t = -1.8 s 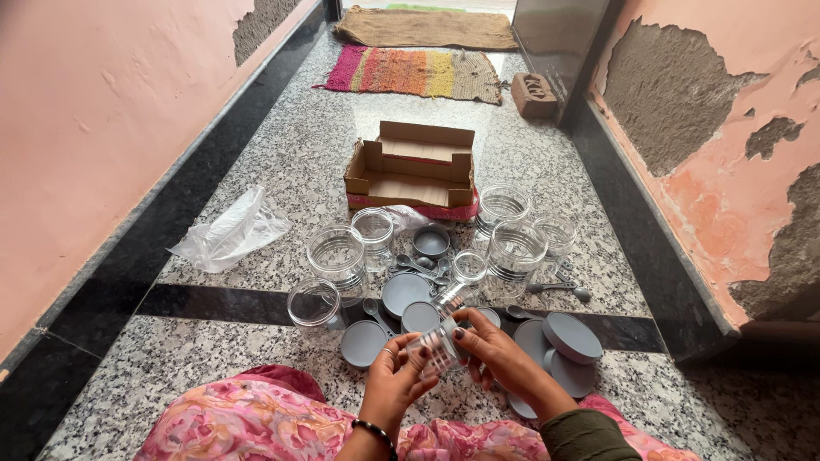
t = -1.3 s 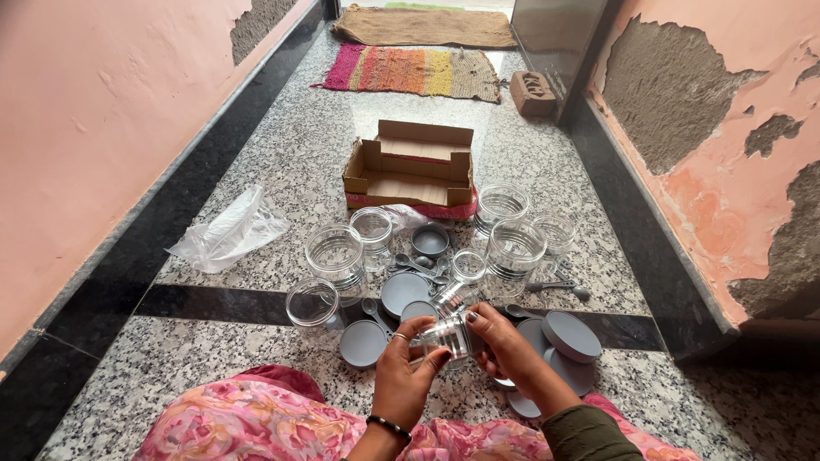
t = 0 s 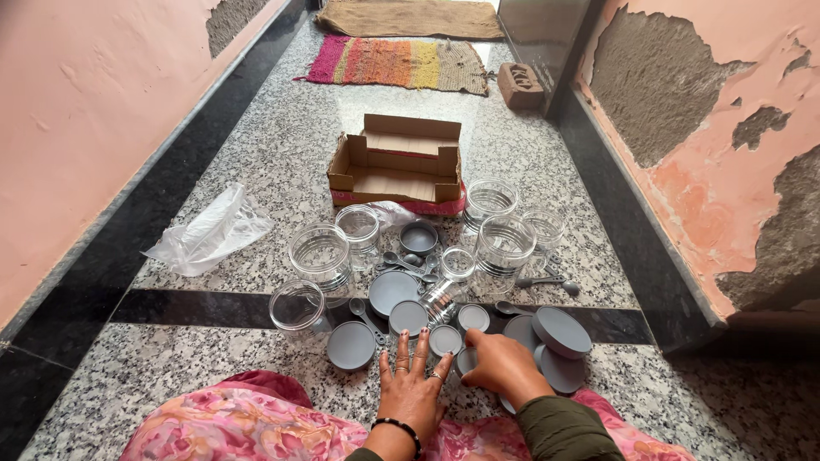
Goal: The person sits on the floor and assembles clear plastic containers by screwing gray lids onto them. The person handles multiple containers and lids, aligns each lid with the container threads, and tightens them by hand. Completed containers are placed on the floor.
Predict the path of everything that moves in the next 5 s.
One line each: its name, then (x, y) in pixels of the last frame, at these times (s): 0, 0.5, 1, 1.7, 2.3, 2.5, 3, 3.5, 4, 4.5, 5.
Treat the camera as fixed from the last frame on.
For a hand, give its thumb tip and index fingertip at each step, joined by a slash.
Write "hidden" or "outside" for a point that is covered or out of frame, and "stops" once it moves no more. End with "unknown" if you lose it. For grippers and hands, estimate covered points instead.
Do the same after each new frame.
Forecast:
small clear ribbed jar: (456, 271) (456, 271) (456, 271) (459, 252) (454, 322) (451, 327) (434, 345) (433, 354) stops
gray screw lid: (498, 370) (498, 370) (498, 370) (498, 370) (498, 370) (498, 370) (498, 370) (497, 368) (475, 343) (470, 350) (465, 347)
left hand: (442, 407)/(451, 354) (435, 391)/(450, 348) (427, 388)/(449, 348) (430, 392)/(448, 348) (466, 373)/(413, 308) (451, 346)/(413, 308) (430, 345)/(409, 329) (429, 355)/(411, 339) stops
right hand: (468, 384)/(472, 345) (463, 374)/(473, 335) (476, 292)/(476, 283) (478, 274)/(471, 260) (488, 317)/(486, 316) (483, 323)/(480, 323) (508, 342)/(509, 321) (495, 378)/(495, 344) (488, 355)/(474, 319) (485, 364)/(464, 323) (482, 350)/(467, 309)

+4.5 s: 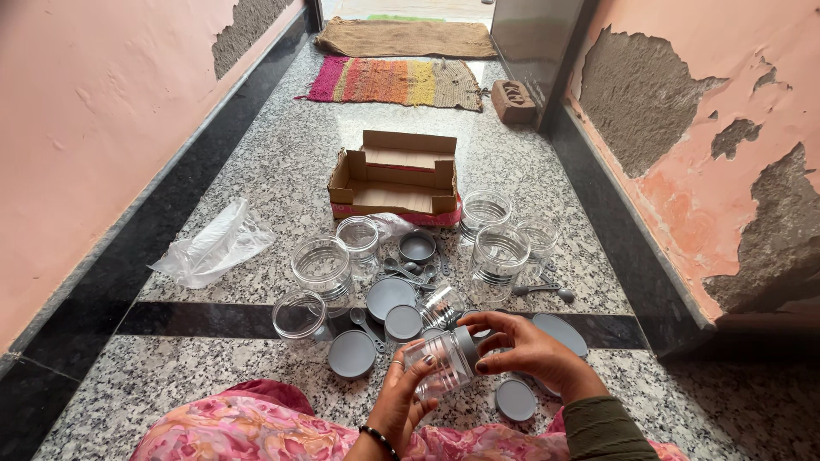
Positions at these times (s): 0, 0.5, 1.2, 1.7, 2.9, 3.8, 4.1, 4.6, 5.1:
right hand: (482, 363)/(462, 325) (479, 350)/(465, 312) (470, 344)/(460, 335) (467, 343)/(462, 346) (461, 353)/(454, 340) (458, 334)/(453, 342) (459, 349)/(449, 333) (457, 345)/(452, 339) (458, 353)/(455, 339)

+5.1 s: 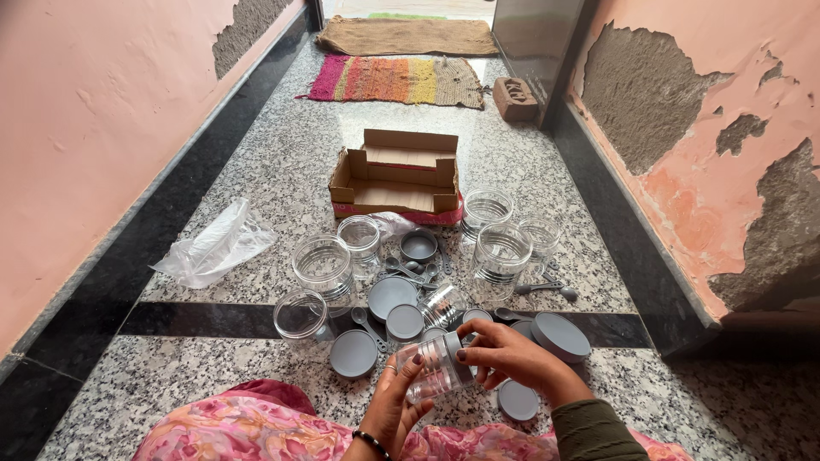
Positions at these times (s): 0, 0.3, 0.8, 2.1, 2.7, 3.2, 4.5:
small clear ribbed jar: (427, 368) (427, 367) (429, 359) (510, 348) (497, 354) stops
gray screw lid: (457, 359) (459, 358) (460, 348) (519, 333) (501, 342) stops
large clear plastic jar: (500, 260) (500, 260) (500, 260) (500, 260) (500, 260) (500, 260) (516, 263)
left hand: (418, 357)/(415, 351) (418, 356)/(415, 350) (419, 353)/(413, 341) (430, 390)/(417, 339) stops
right hand: (459, 352)/(457, 338) (461, 350)/(459, 338) (459, 344)/(458, 327) (519, 352)/(519, 313) (510, 355)/(498, 323) (504, 335)/(511, 299) (538, 267)/(542, 267)

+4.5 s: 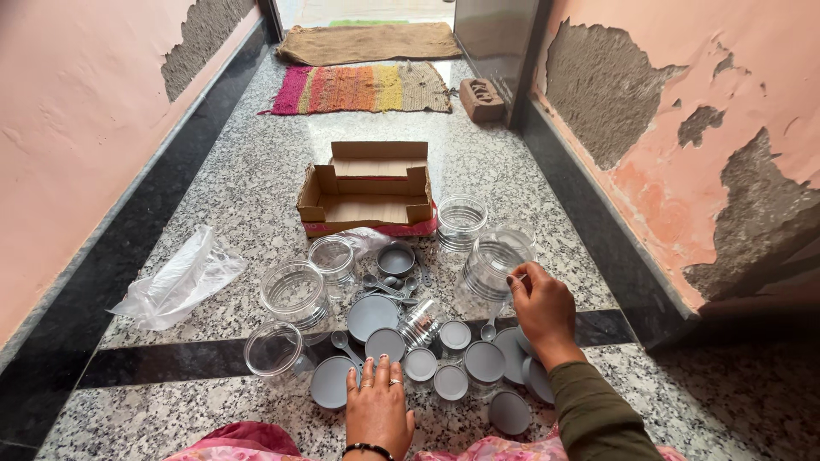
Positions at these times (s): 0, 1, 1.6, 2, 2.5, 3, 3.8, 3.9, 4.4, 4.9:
large clear plastic jar: (489, 274) (384, 351) (380, 374) (380, 373) (391, 384) (390, 392) (389, 398) stops
large gray lid: (532, 342) (532, 342) (547, 338) (543, 335) (468, 318) (431, 358) (430, 368) stops
left hand: (411, 415)/(392, 362) (321, 365)/(342, 357) (317, 381)/(328, 379) (317, 381)/(328, 380) (331, 388)/(336, 382) (334, 396)/(340, 387) stops
right hand: (511, 278)/(515, 277) (441, 339)/(437, 340) (509, 330)/(541, 303) (513, 336)/(547, 308) (465, 319)/(469, 278) (431, 376)/(427, 310) (431, 389)/(421, 320) (431, 392)/(421, 320) (430, 397)/(419, 323) (428, 401)/(417, 324)

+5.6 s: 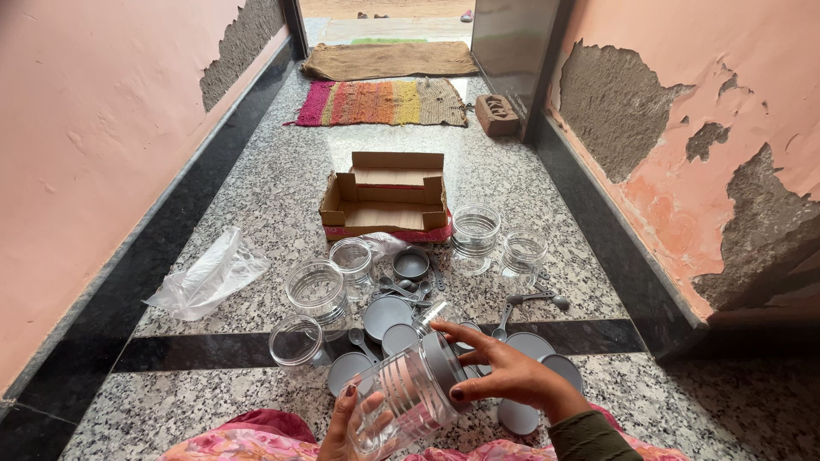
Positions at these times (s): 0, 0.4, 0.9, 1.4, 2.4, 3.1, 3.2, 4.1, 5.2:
large clear plastic jar: (400, 402) (399, 406) (401, 407) (396, 406) (389, 407) (384, 399) (384, 400) (468, 300) (537, 302)
large gray lid: (446, 371) (446, 378) (449, 383) (442, 379) (441, 387) (440, 376) (439, 376) (527, 299) (550, 274)
left hand: (351, 391)/(355, 384) (348, 393)/(354, 386) (350, 391)/(356, 388) (345, 392)/(352, 388) (340, 392)/(341, 382) (340, 389)/(340, 374) (341, 388)/(341, 372) (407, 382)/(374, 350) (411, 409)/(395, 357)
right hand: (457, 388)/(435, 324) (453, 384)/(438, 326) (450, 382)/(438, 335) (449, 390)/(435, 325) (438, 389)/(431, 342) (441, 388)/(426, 330) (440, 386)/(428, 331) (526, 302)/(539, 265) (527, 281)/(549, 255)

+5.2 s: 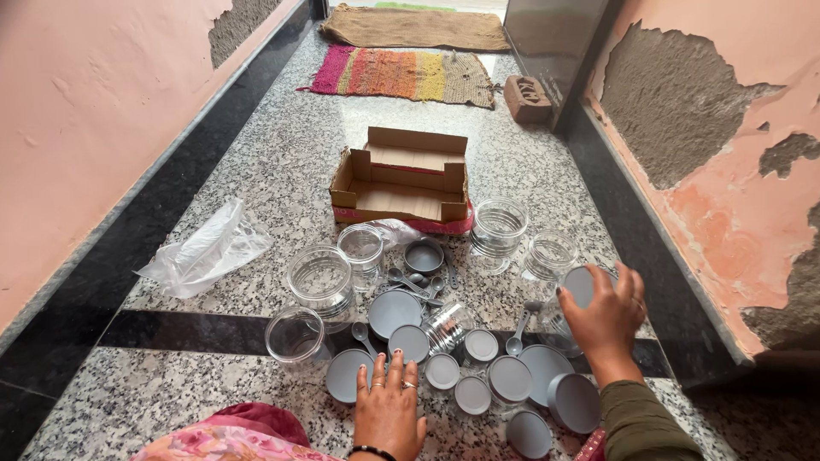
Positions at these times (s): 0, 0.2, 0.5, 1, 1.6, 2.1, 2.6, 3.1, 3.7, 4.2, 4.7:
medium clear plastic jar: (546, 260) (546, 260) (547, 256) (559, 251) (445, 360) (422, 386) (417, 390) (417, 387) (428, 399) (425, 404) (424, 407)
medium gray lid: (577, 402) (577, 402) (577, 402) (577, 402) (577, 402) (577, 402) (567, 397) (564, 349) (485, 396) (483, 403) (480, 408)
left hand: (423, 421)/(408, 362) (426, 416)/(411, 361) (423, 418)/(410, 363) (422, 417)/(414, 361) (389, 375)/(386, 361) (374, 379)/(378, 373) (368, 381)/(376, 378) (368, 381)/(374, 377) (381, 382)/(385, 376) stops
right hand: (561, 292)/(588, 267) (532, 280)/(539, 257) (553, 278)/(552, 279) (573, 278)/(570, 264) (476, 380)/(478, 378) (503, 356)/(497, 355) (548, 403)/(576, 360) (544, 354)/(575, 314) (494, 410)/(479, 342) (490, 420)/(472, 350) (490, 426)/(471, 353)

